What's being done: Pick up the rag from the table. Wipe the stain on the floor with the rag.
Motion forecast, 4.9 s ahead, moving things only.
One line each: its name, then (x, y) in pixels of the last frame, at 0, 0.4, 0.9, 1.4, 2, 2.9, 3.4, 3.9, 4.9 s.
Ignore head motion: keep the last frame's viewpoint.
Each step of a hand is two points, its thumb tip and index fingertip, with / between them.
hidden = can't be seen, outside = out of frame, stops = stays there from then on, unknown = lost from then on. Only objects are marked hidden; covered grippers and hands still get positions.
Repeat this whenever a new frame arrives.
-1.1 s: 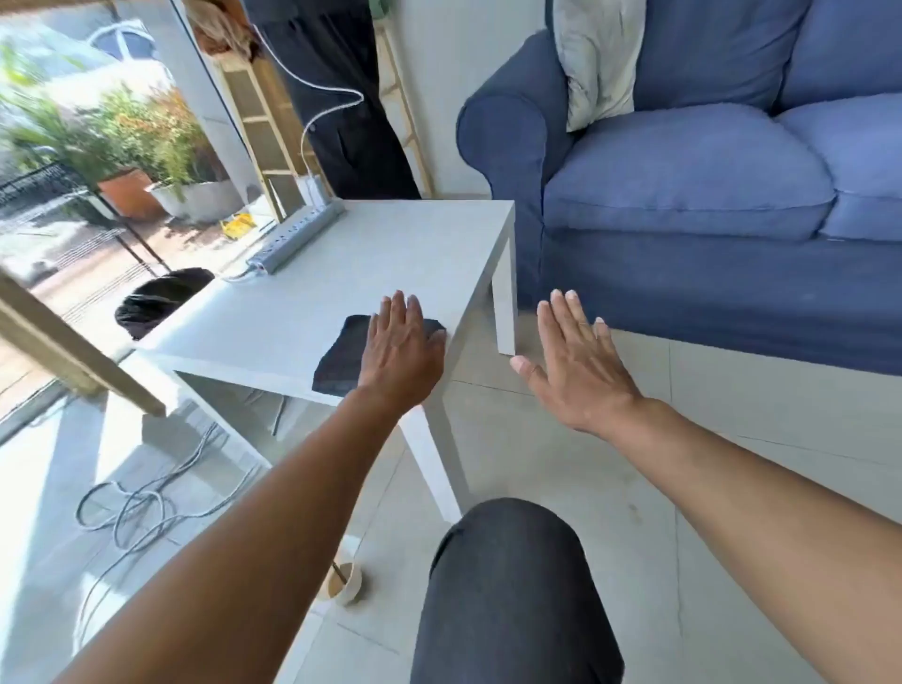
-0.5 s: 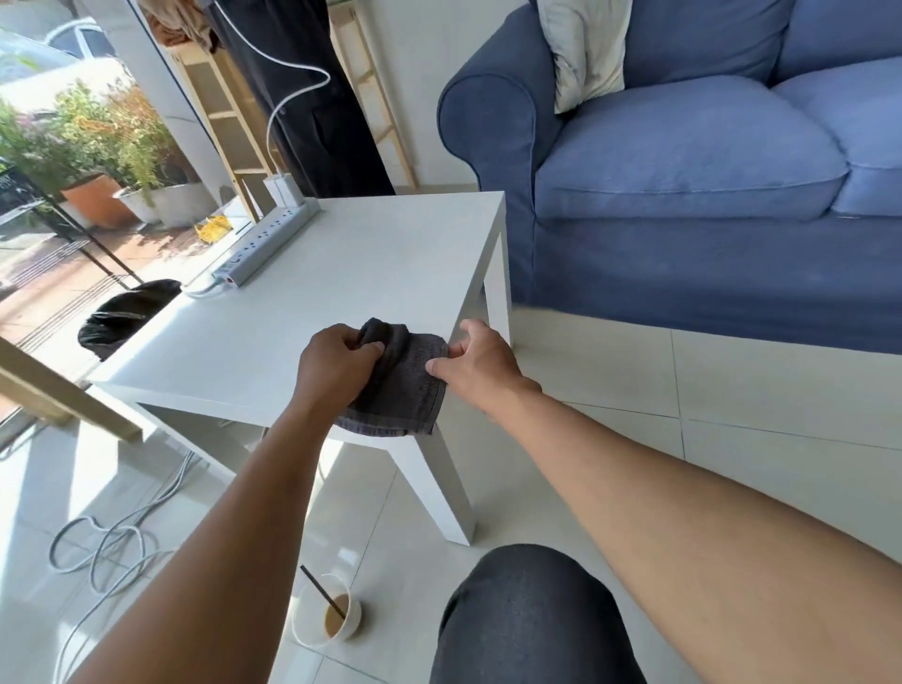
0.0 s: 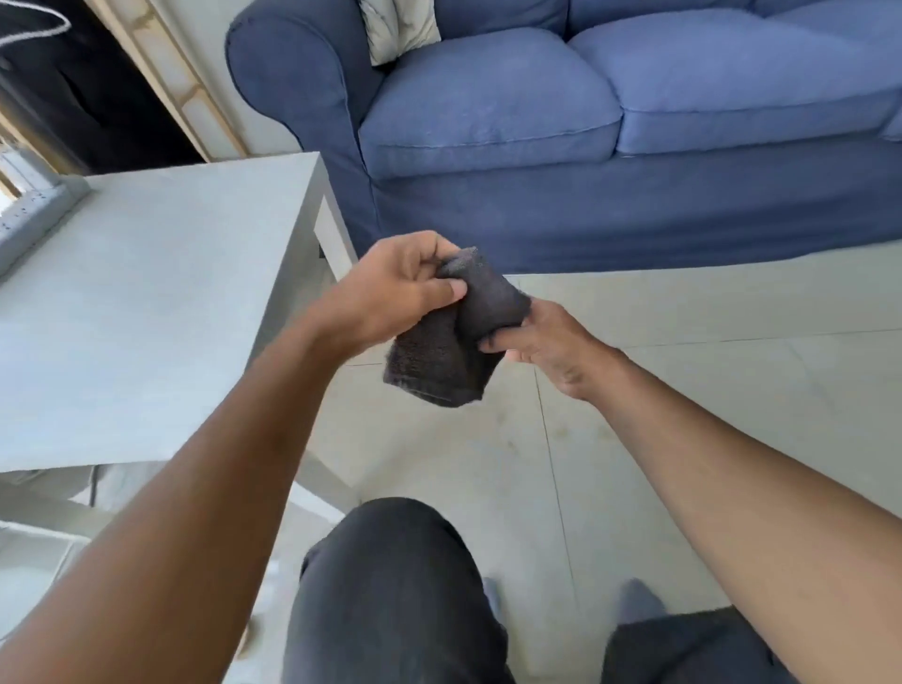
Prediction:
dark gray rag: (454, 330) (535, 458) (515, 451) (528, 430) (543, 385) (570, 443) (619, 396) (607, 460) (613, 452)
left hand: (460, 293)/(464, 282) (497, 442)/(494, 438) (467, 435)/(451, 406) (469, 433)/(456, 404) (486, 433)/(465, 403) (510, 431)/(495, 400) (507, 434)/(495, 400) (508, 434)/(495, 399) (475, 427)/(453, 402)
right hand: (489, 348)/(483, 316) (542, 442)/(545, 437) (500, 473)/(490, 449) (511, 454)/(505, 427) (524, 404)/(521, 382) (556, 467)/(547, 444) (578, 405)/(580, 389) (602, 469)/(599, 464) (595, 470)/(593, 447)

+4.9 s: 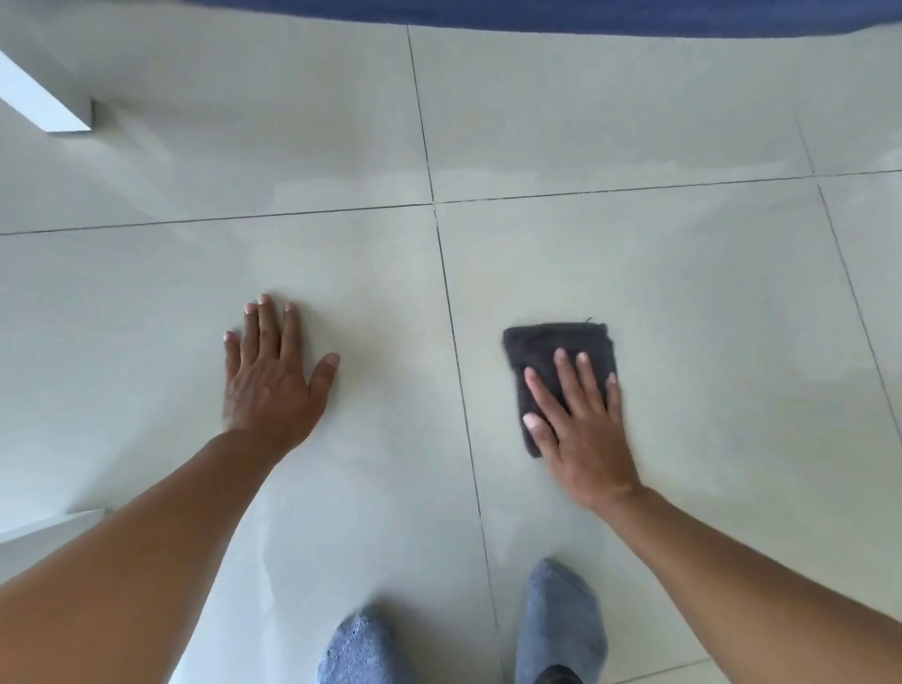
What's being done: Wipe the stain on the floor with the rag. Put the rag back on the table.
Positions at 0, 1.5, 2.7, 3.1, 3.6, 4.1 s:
dark gray rag: (562, 384) (608, 287) (416, 395) hidden hidden hidden
left hand: (327, 357)/(283, 308) (316, 352)/(289, 301) (349, 422)/(333, 390) unknown
right hand: (532, 417)/(531, 374) (536, 294)/(557, 257) (450, 414)/(470, 371) unknown

